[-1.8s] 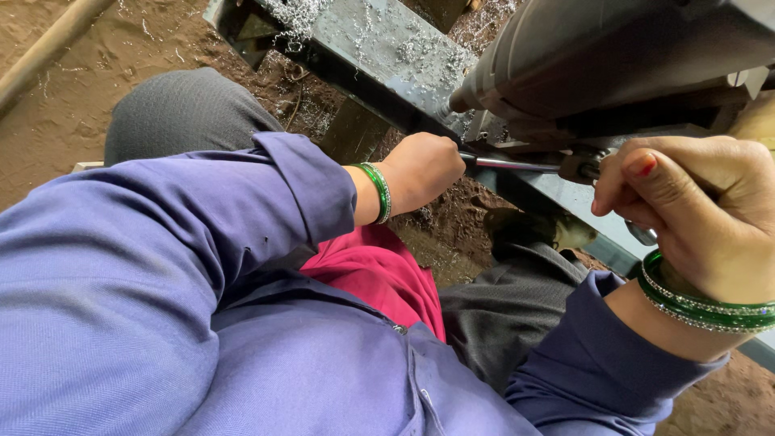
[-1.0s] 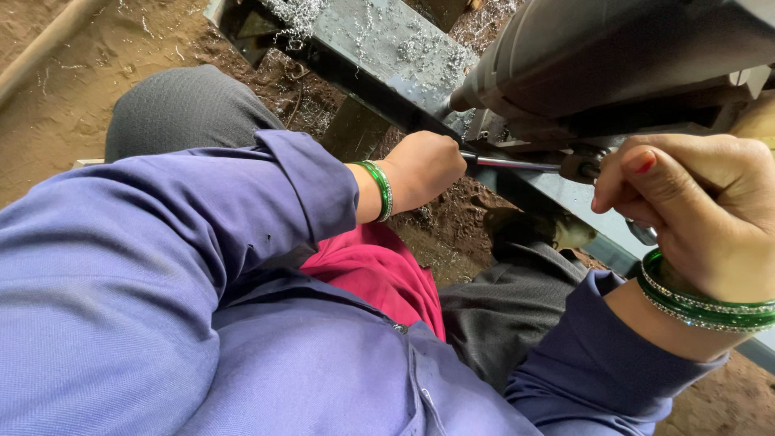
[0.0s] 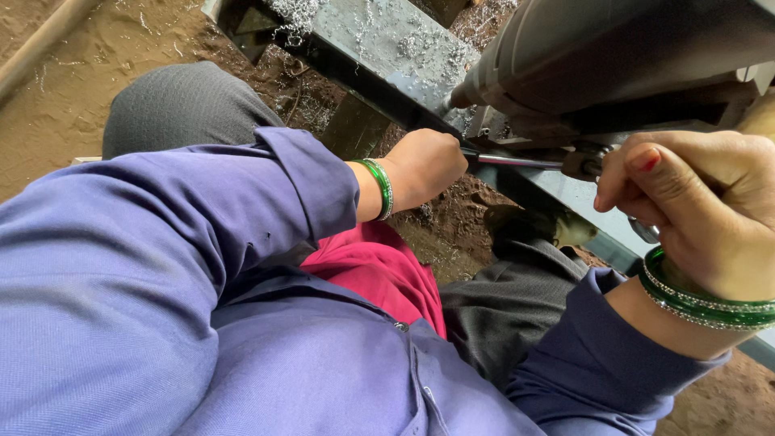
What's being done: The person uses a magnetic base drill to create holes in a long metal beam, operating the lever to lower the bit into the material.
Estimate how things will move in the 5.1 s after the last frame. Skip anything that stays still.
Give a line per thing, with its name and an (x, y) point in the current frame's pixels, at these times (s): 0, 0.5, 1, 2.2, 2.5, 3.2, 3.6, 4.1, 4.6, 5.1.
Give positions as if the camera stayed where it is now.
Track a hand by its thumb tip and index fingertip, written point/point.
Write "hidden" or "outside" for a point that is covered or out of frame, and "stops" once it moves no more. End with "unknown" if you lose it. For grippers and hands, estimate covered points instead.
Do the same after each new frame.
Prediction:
three-spoke metal drill feed lever: (581, 165) (584, 168) (564, 190) (551, 195) (562, 175) (567, 172) (572, 170) stops
left hand: (437, 170)/(436, 173) (441, 172)/(439, 175) (469, 202)/(447, 184) (483, 191)/(474, 192) (486, 177)/(480, 175) (490, 178)/(480, 178) stops
right hand: (638, 141)/(602, 186) (650, 144)/(619, 187) (634, 147)/(597, 184) (604, 148)/(576, 192) (611, 134)/(585, 153) (602, 173)/(592, 183) (698, 175)/(603, 197) (639, 149)/(595, 186) (645, 149)/(602, 187) (637, 150)/(601, 189)

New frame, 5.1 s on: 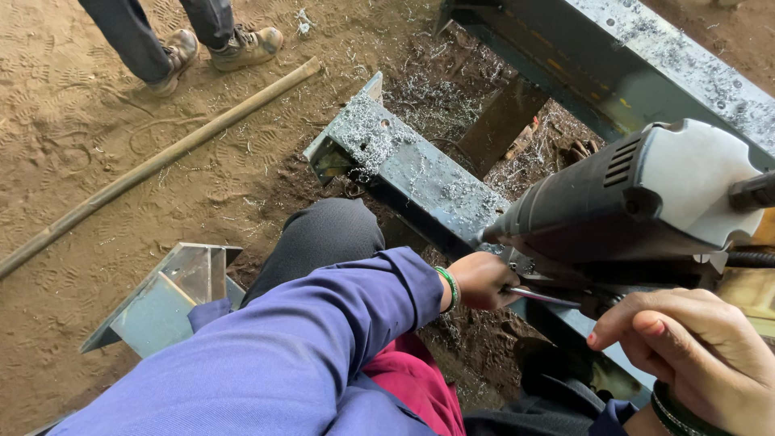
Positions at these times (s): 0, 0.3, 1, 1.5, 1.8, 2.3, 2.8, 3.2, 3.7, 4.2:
three-spoke metal drill feed lever: (595, 305) (594, 306) (590, 306) (582, 306) (578, 305) (580, 304) (582, 303) (587, 306) (612, 312) (611, 313)
left hand: (516, 297)/(505, 295) (515, 297)/(505, 296) (514, 296)/(504, 295) (512, 298)/(503, 296) (513, 297)/(505, 295) (514, 297)/(504, 296) (515, 297)/(506, 294) (518, 299)/(510, 299) (538, 307)/(533, 305) (537, 306)/(532, 304)
right hand: (642, 308)/(616, 331) (640, 310)/(607, 333) (627, 307)/(598, 329) (622, 304)/(590, 327) (614, 306)/(585, 328) (615, 303)/(587, 325) (615, 304)/(588, 325) (626, 313)/(598, 334) (646, 304)/(617, 311) (667, 318)/(630, 327)

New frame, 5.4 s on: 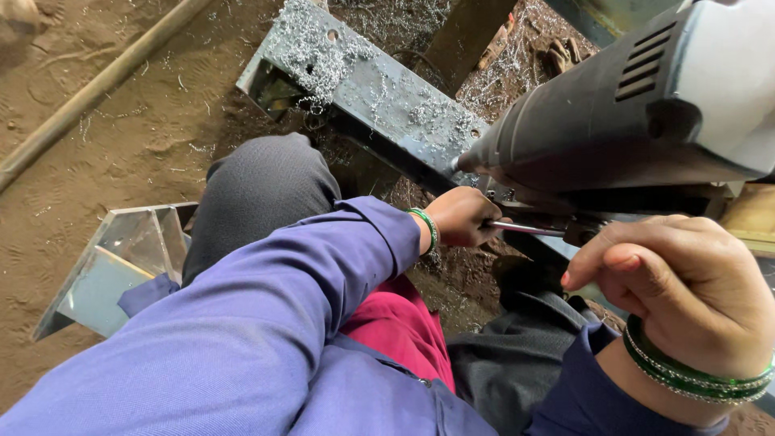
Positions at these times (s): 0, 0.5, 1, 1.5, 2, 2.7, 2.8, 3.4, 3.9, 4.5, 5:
right hand: (622, 243)/(585, 268) (618, 243)/(583, 267) (620, 247)/(579, 263) (609, 244)/(573, 264) (605, 243)/(572, 263) (604, 249)/(569, 264) (607, 249)/(569, 261) (605, 251)/(566, 267) (601, 245)/(566, 267) stops

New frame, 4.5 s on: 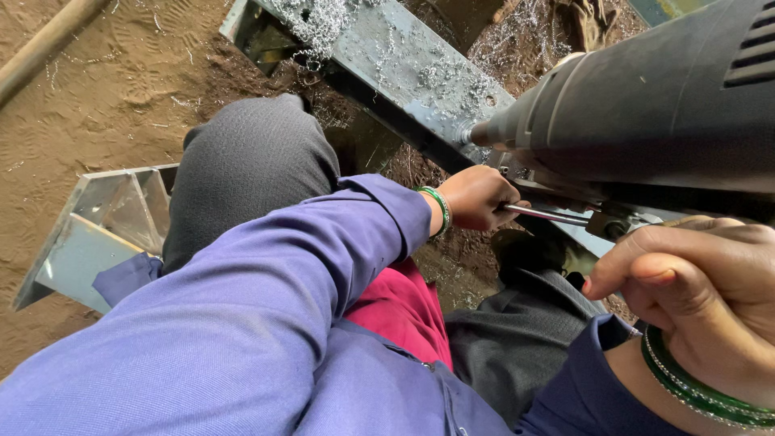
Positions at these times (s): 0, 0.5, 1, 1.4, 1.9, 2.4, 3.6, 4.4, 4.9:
right hand: (652, 259)/(605, 276) (654, 255)/(601, 277) (659, 275)/(603, 288) (665, 270)/(605, 288) (659, 279)/(602, 290) (654, 268)/(600, 287) (661, 273)/(603, 291) (656, 277)/(601, 291) (654, 280)/(602, 294)

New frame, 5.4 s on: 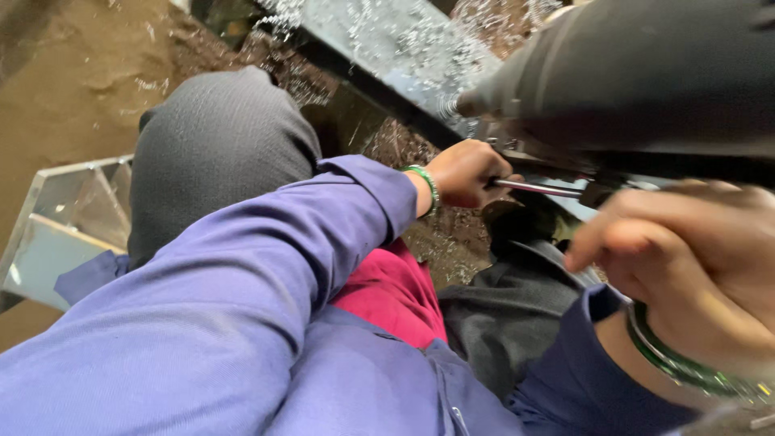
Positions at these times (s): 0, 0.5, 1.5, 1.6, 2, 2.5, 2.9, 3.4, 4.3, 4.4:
three-spoke metal drill feed lever: (598, 195) (584, 193) (588, 192) (594, 188) (604, 187) stops
left hand: (514, 187)/(492, 188) (514, 180)/(498, 175) (533, 208)/(493, 194) (536, 209)/(503, 190) (520, 198)/(505, 189) stops
right hand: (635, 220)/(591, 254) (661, 165)/(600, 206) (727, 226)/(605, 261) (702, 249)/(603, 282) (615, 309)/(566, 298) (635, 315)/(572, 298) (646, 306)/(577, 296) (631, 291)/(572, 291) (583, 282)/(559, 282) (589, 277)/(562, 282)

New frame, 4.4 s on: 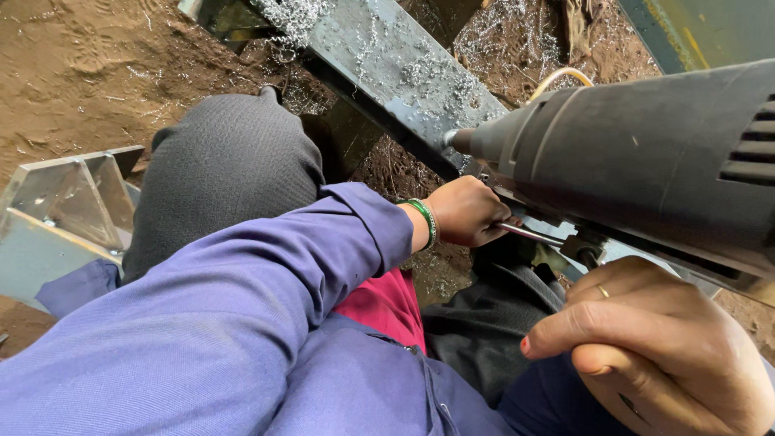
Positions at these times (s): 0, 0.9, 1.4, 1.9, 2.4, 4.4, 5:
three-spoke metal drill feed lever: (581, 247) (569, 238) (566, 238) (560, 237) (559, 237) (580, 242) (551, 248)
left hand: (502, 234)/(489, 225) (499, 221)/(490, 212) (500, 216)/(489, 208) (497, 219)/(488, 212) (498, 220)/(488, 210) (534, 144)/(532, 118) (558, 146)/(539, 123)
right hand: (567, 352)/(541, 345) (615, 307)/(562, 277) (677, 336)/(587, 272) (667, 311)/(558, 269) (631, 297)/(547, 268) (696, 230)/(640, 236) (619, 263)/(588, 254)

